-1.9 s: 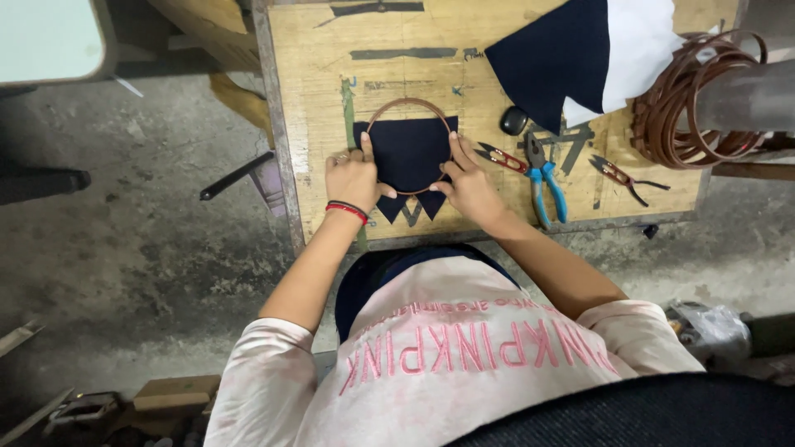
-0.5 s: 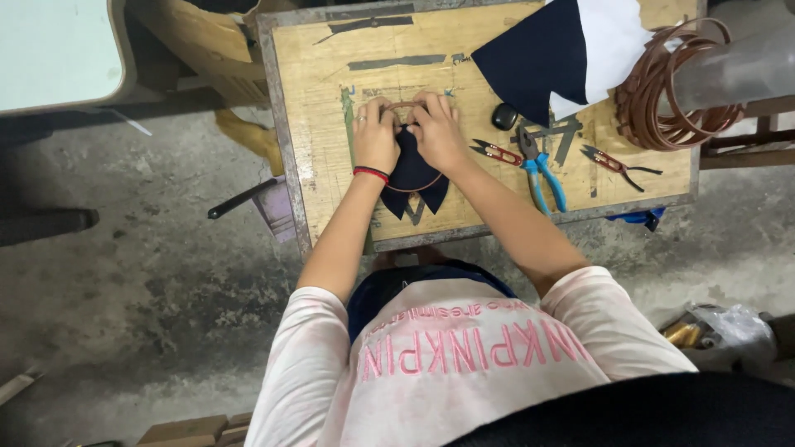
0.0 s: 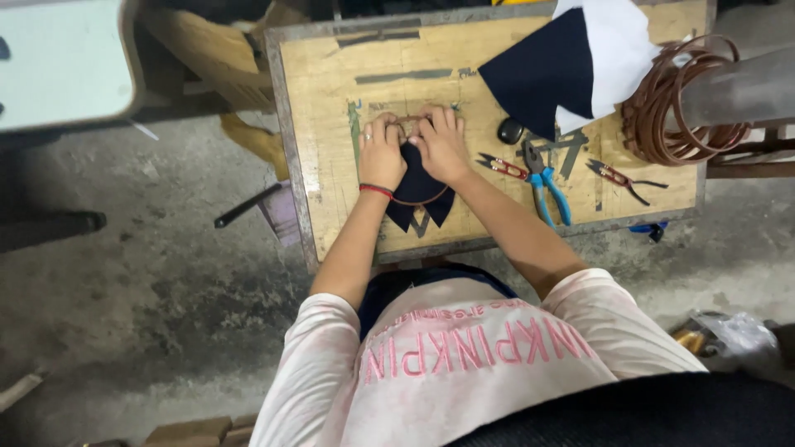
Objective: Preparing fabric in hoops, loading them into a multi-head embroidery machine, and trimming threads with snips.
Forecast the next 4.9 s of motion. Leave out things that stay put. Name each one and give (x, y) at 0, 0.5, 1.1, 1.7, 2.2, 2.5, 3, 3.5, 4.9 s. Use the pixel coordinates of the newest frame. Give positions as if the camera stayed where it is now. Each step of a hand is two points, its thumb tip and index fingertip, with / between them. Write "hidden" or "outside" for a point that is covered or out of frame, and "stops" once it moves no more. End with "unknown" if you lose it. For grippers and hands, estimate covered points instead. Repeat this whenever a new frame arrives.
brown hoop with navy fabric: (416, 161) (422, 177) (474, 246) (617, 349) (722, 422) (730, 446) (705, 425) outside hidden
left hand: (398, 144)/(397, 138) (400, 142)/(397, 124) (459, 210)/(459, 201) (596, 307)/(590, 295) (694, 426)/(709, 394) outside/(718, 418) (672, 422)/(682, 400) (637, 388)/(633, 374) (692, 410)/(726, 376)
right hand: (410, 140)/(420, 137) (415, 139)/(416, 119) (495, 219)/(493, 213) (668, 381)/(655, 374) outside/(709, 439) outside outside outside (750, 411)/(761, 383)

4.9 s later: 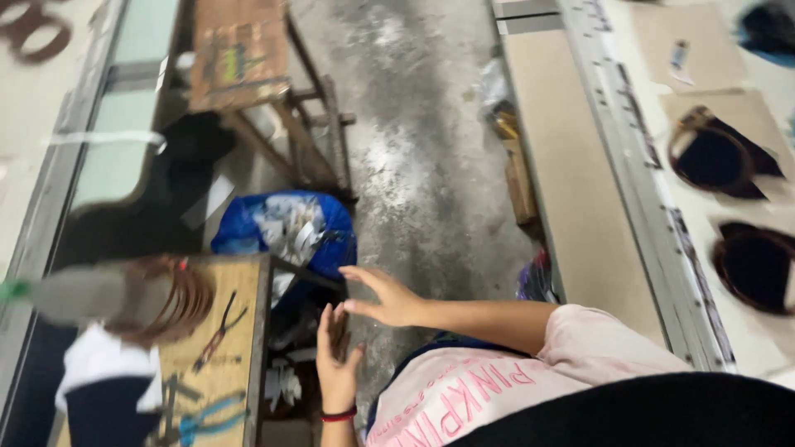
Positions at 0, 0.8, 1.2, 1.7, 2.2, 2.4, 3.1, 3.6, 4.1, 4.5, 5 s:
left hand: (363, 339)/(330, 305) outside outside outside outside outside outside outside outside outside outside
right hand: (346, 304)/(337, 273) outside outside outside outside outside outside outside outside outside outside

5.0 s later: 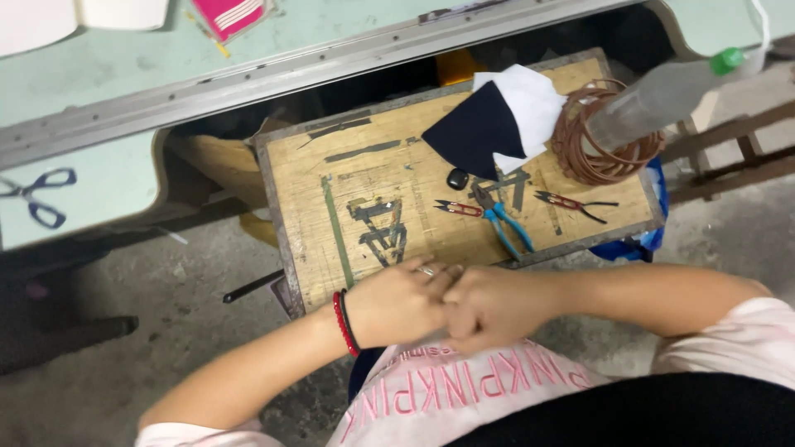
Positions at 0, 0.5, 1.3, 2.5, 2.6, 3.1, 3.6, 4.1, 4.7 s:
brown outer hoop ring: hidden hidden (651, 97) (381, 215) (382, 215) (381, 215) (379, 215) (382, 216) (380, 210)
brown inner hoop ring: hidden hidden (651, 96) (380, 214) (382, 214) (381, 214) (379, 213) (509, 190) (527, 185)
left hand: (457, 314)/(455, 304) (390, 295)/(388, 265) (380, 285)/(377, 253) (359, 238)/(342, 226) (358, 239)/(341, 225) (365, 245)/(342, 223) (378, 252)/(343, 223) (383, 269)/(374, 271) (414, 268)/(410, 265)
right hand: (446, 348)/(487, 340) (568, 165)/(594, 141) (649, 120)/(650, 122) (412, 221)/(420, 208) (411, 223)/(421, 207) (407, 213)/(407, 188) (410, 214)/(408, 187) (533, 197)/(531, 170) (452, 161)/(461, 139)

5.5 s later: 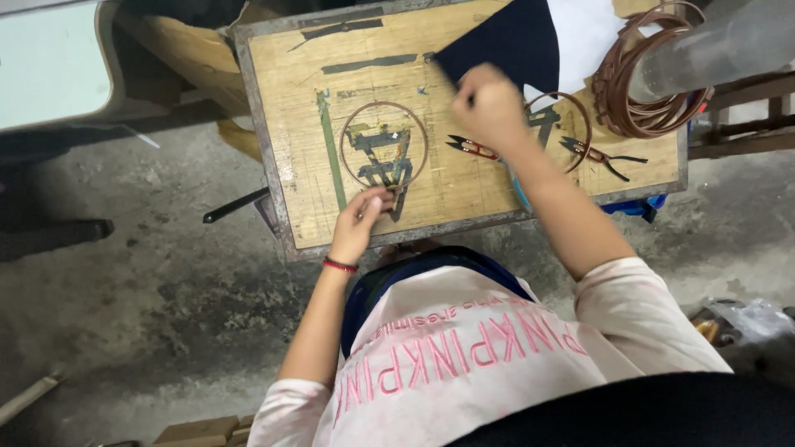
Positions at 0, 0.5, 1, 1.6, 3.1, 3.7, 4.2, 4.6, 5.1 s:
brown inner hoop ring: (554, 134) (554, 134) (557, 132) (402, 130) (382, 142) stops
navy fabric piece: (497, 52) (393, 154) (385, 158) stops
left hand: (383, 202)/(388, 191) (367, 184)/(366, 188) (351, 183)/(349, 185) (351, 182)/(349, 184) (378, 190)/(342, 134) stops
right hand: (462, 97)/(464, 100) (467, 148)/(469, 140) (527, 167)/(538, 159) (435, 173)/(430, 173) (408, 178)/(418, 119) (413, 180)/(418, 121) (413, 180)/(419, 121) (413, 180)/(412, 128) (414, 183)/(415, 177)

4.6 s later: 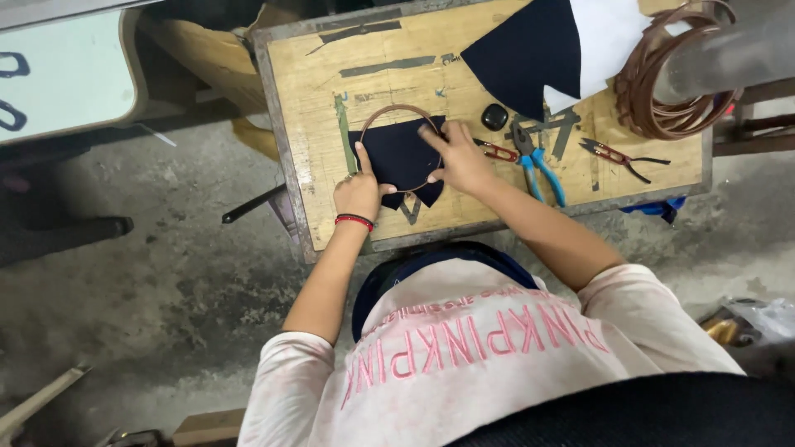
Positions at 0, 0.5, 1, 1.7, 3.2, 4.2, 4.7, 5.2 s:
brown outer hoop ring: (400, 149) (400, 149) (400, 150) (401, 153) (407, 156) outside outside outside
brown inner hoop ring: (400, 149) (399, 152) (399, 154) (400, 156) (412, 161) outside outside outside
navy fabric piece: (401, 158) (402, 159) (401, 159) (403, 160) (412, 164) (780, 435) outside outside
left hand: (396, 192)/(357, 146) (398, 190)/(358, 145) (397, 190)/(357, 145) (367, 161)/(355, 165) (369, 163)/(355, 159) (736, 364)/(747, 362) outside outside
right hand: (430, 185)/(429, 134) (432, 189)/(433, 184) (442, 188)/(446, 193) (439, 178)/(455, 180) (489, 166)/(488, 162) (728, 387)/(733, 369) outside outside

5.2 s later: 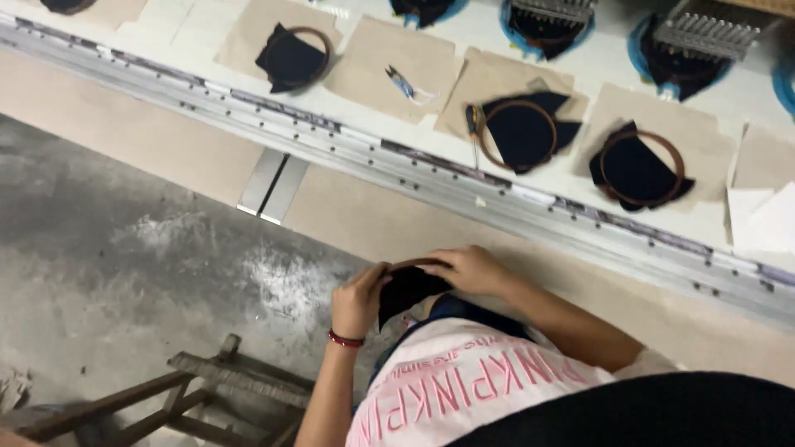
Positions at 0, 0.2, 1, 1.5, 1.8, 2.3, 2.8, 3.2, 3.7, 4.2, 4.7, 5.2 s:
brown outer hoop ring: (412, 273) (356, 210) outside outside hidden hidden hidden hidden hidden hidden hidden hidden
brown inner hoop ring: (412, 273) (356, 210) outside outside hidden hidden hidden hidden hidden hidden hidden hidden
navy fabric piece: (407, 293) (357, 220) outside outside hidden hidden hidden hidden hidden hidden hidden hidden
red thread snips: hidden hidden hidden hidden hidden (386, 44) (392, 74) (382, 82) (381, 87) (395, 62) (397, 43) (379, 32)
left hand: (390, 278)/(386, 267) (332, 222)/(326, 210) (245, 39)/(241, 29) outside outside outside outside outside outside (392, 2)/(395, 2) (394, 26)/(398, 31) (391, 8)/(392, 12)
right hand: (426, 270)/(422, 261) (417, 223)/(418, 224) (347, 152)/(358, 160) (376, 116)/(374, 125) (372, 99)/(369, 105) (391, 42)/(384, 53) (382, 74)/(383, 89) (372, 80)/(368, 88) (370, 82)/(366, 91) (385, 72)/(396, 63) (391, 49)/(393, 40) (397, 9)/outside

